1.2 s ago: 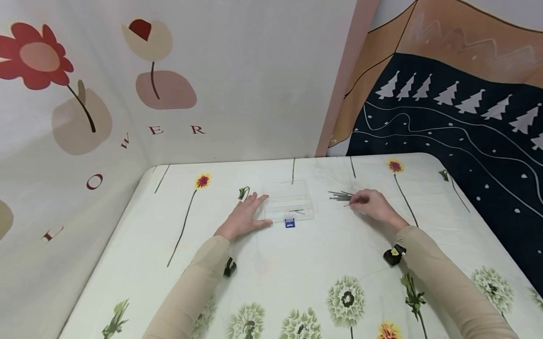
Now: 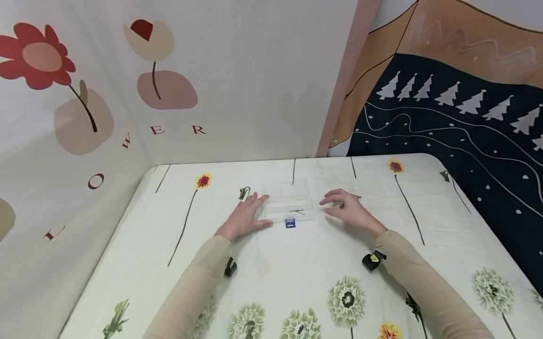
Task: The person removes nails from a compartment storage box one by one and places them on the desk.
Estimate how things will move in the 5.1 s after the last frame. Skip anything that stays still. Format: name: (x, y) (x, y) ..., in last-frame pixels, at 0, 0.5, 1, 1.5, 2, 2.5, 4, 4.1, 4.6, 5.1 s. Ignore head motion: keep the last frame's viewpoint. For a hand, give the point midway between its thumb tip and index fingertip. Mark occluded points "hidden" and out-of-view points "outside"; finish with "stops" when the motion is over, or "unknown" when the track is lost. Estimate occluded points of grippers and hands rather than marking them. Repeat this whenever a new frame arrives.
small metal nail: (300, 213) (300, 213) (300, 213) (298, 213) (299, 214) (302, 214) (307, 216) (307, 216) (308, 215) (317, 210)
right hand: (316, 207) (302, 213) (298, 219) (296, 219) (296, 220) (298, 219) (299, 219) (299, 219) (302, 215) (312, 211)

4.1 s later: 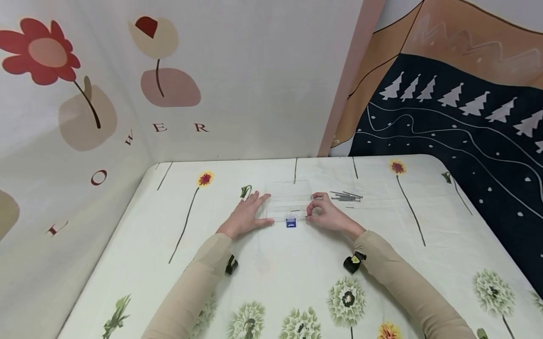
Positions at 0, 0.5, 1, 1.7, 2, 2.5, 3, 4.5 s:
small metal nail: (308, 216) (310, 214) (318, 209) (341, 205) (345, 205) (353, 204) (354, 206) hidden
right hand: (301, 218) (303, 214) (314, 210) (335, 206) (341, 205) (348, 204) (350, 205) (310, 210)

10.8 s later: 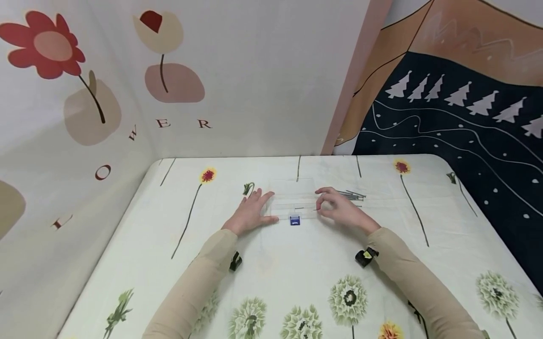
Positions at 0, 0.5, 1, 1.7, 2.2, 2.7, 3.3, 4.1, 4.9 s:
small metal nail: (318, 210) (336, 207) (348, 204) (351, 204) hidden hidden (352, 206) stops
right hand: (312, 211) (329, 208) (342, 205) (346, 203) (338, 200) (313, 203) (299, 210) (295, 215) (295, 216)

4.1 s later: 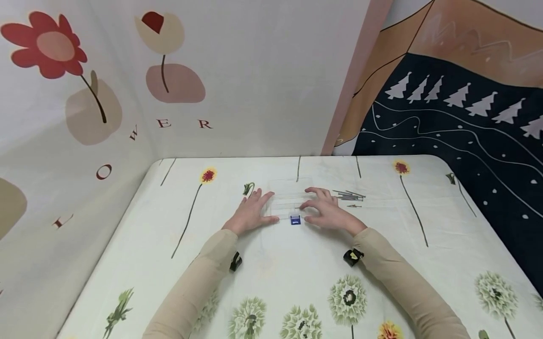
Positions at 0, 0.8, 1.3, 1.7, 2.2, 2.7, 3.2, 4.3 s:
small metal nail: (300, 208) (299, 208) (301, 212) (306, 212) (308, 211) (308, 212) (315, 210) (323, 208)
right hand: (295, 215) (295, 216) (295, 218) (301, 217) (303, 214) (304, 215) (311, 210) (317, 208)

